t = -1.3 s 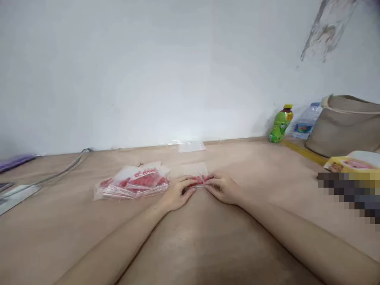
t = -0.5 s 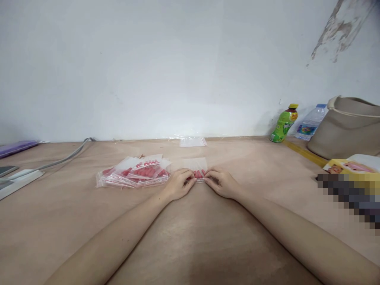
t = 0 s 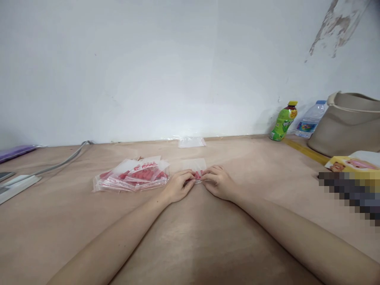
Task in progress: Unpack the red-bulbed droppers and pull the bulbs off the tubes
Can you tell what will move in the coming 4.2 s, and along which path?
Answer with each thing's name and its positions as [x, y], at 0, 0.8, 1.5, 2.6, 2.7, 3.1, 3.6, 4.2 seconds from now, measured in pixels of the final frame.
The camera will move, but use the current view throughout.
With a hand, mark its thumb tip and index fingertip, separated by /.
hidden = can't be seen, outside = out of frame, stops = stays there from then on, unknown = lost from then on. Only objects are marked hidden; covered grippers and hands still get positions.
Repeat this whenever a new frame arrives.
clear zip bag: [194, 169] [193, 168] [196, 176] [198, 181] [198, 181] [199, 181] [198, 179] [188, 176]
bunch of red-bulbed droppers: hidden hidden hidden hidden hidden [204, 177] [208, 172] [218, 166]
bunch of red-bulbed droppers: hidden hidden hidden hidden hidden [201, 186] [200, 183] [189, 179]
left hand: [195, 180]/[198, 182] [195, 178]/[196, 181] [196, 179]/[196, 170] [197, 188]/[198, 175] [196, 187]/[198, 174] [197, 186]/[197, 174] [194, 185]/[195, 175] [183, 184]/[183, 175]
right hand: [206, 182]/[201, 181] [199, 181]/[198, 184] [210, 179]/[211, 182] [208, 178]/[205, 176] [207, 179]/[206, 175] [207, 179]/[207, 179] [212, 175]/[212, 170] [223, 175]/[215, 171]

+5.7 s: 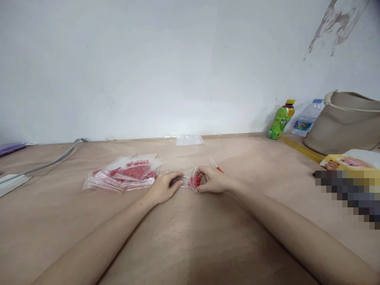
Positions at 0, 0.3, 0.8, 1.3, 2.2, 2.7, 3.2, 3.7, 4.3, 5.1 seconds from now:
clear zip bag: [186, 180] [185, 179] [184, 179] [185, 179] [190, 178] [188, 184] [189, 183] [189, 183] [190, 183] [189, 188]
bunch of red-bulbed droppers: [192, 181] [192, 179] [191, 178] [194, 178] [226, 148] [208, 163] [206, 166] stops
left hand: [183, 181]/[186, 175] [183, 181]/[185, 174] [183, 183]/[185, 174] [182, 183]/[184, 175] [182, 184]/[184, 173] [179, 190]/[183, 181] [180, 190]/[185, 179] [181, 190]/[186, 178] [182, 189]/[187, 178] [183, 196]/[188, 182]
right hand: [199, 191]/[195, 181] [197, 186]/[194, 180] [197, 184]/[193, 180] [199, 183]/[194, 178] [227, 147]/[227, 146] [209, 172]/[207, 175] [208, 171]/[204, 175] [208, 170]/[204, 172] [220, 182]/[215, 162] [197, 200]/[193, 191]

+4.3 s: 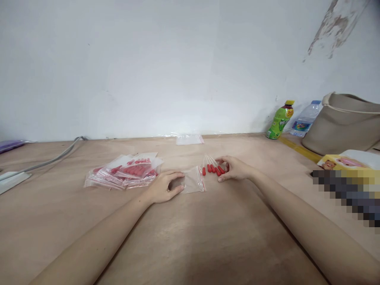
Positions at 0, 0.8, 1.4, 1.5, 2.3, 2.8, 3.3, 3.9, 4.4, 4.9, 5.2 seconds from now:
clear zip bag: [191, 180] [190, 185] [193, 186] [192, 186] [194, 186] [232, 145] [228, 157] stops
clear zip bag: hidden hidden hidden hidden hidden [139, 161] [141, 162] [167, 166] [180, 167] stops
left hand: [183, 187]/[187, 176] [184, 194]/[189, 180] [184, 197]/[189, 180] [184, 197]/[189, 180] [184, 198]/[189, 179] [174, 174]/[174, 166] [134, 166]/[139, 161] [177, 173]/[178, 174] [186, 174]/[187, 177] [186, 178]/[185, 179] [187, 179]/[186, 180]
right hand: [219, 180]/[215, 161] [198, 198]/[193, 188] [201, 184]/[209, 189] [200, 187]/[208, 192] [200, 183]/[205, 185] [243, 150]/[244, 150] [239, 166]/[236, 166] [222, 170]/[222, 171] [197, 179]/[191, 175] [195, 177]/[193, 175] [195, 176]/[192, 175]

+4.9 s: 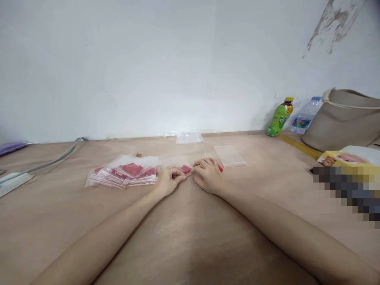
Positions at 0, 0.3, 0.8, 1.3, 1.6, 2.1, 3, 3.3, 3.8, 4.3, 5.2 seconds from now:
clear zip bag: [180, 166] [180, 166] [180, 166] [179, 166] [180, 165] [180, 171] [185, 193] [184, 191] [184, 189] stops
bunch of red-bulbed droppers: hidden hidden hidden hidden hidden hidden [185, 188] [184, 186] [191, 183] [197, 179] [209, 162]
left hand: [186, 176]/[185, 177] [187, 177]/[186, 178] [188, 174]/[187, 176] [186, 174]/[190, 177] [187, 175]/[188, 178] [177, 167]/[178, 169] [184, 202]/[190, 183] [184, 200]/[188, 181] [185, 197]/[187, 179] [184, 196]/[186, 180] [184, 194]/[187, 180]
right hand: [194, 175]/[192, 174] [195, 174]/[191, 173] [193, 172]/[192, 173] [190, 172]/[189, 175] [190, 173]/[189, 177] [189, 182]/[188, 186] [203, 188]/[196, 187] [197, 188]/[193, 185] [193, 184]/[192, 183] [198, 176]/[198, 176] [211, 162]/[206, 161]

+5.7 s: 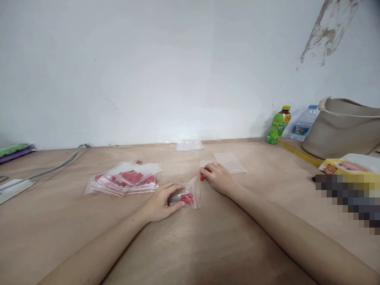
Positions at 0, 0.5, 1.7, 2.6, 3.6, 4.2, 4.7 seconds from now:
bunch of red-bulbed droppers: [183, 199] [183, 198] [184, 198] [203, 181] [214, 171] stops
left hand: [184, 203]/[186, 189] [184, 203]/[187, 188] [183, 201]/[188, 188] [183, 200]/[185, 186] [181, 197]/[183, 183] [184, 207]/[185, 184] [183, 220]/[190, 189]
right hand: [207, 174]/[201, 173] [201, 178]/[198, 175] [192, 202]/[193, 203] [209, 177]/[207, 175] [214, 174]/[210, 172] [196, 212]/[188, 192] [199, 196]/[194, 201]

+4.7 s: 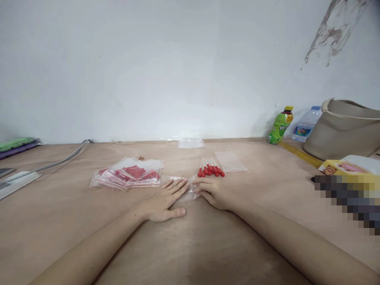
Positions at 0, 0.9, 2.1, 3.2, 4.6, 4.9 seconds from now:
clear zip bag: [185, 188] [204, 164] [231, 160] stops
clear zip bag: hidden hidden [137, 171] [198, 199] stops
left hand: [184, 214]/[192, 185] [186, 199]/[183, 174] [152, 171]/[148, 174] [194, 211]/[199, 209] [185, 180]/[182, 177] [187, 195]/[181, 184]
right hand: [199, 192]/[194, 196] [220, 173]/[215, 171] [233, 167]/[233, 164] [217, 169]/[217, 165] [209, 191]/[212, 191] [205, 202]/[203, 189]

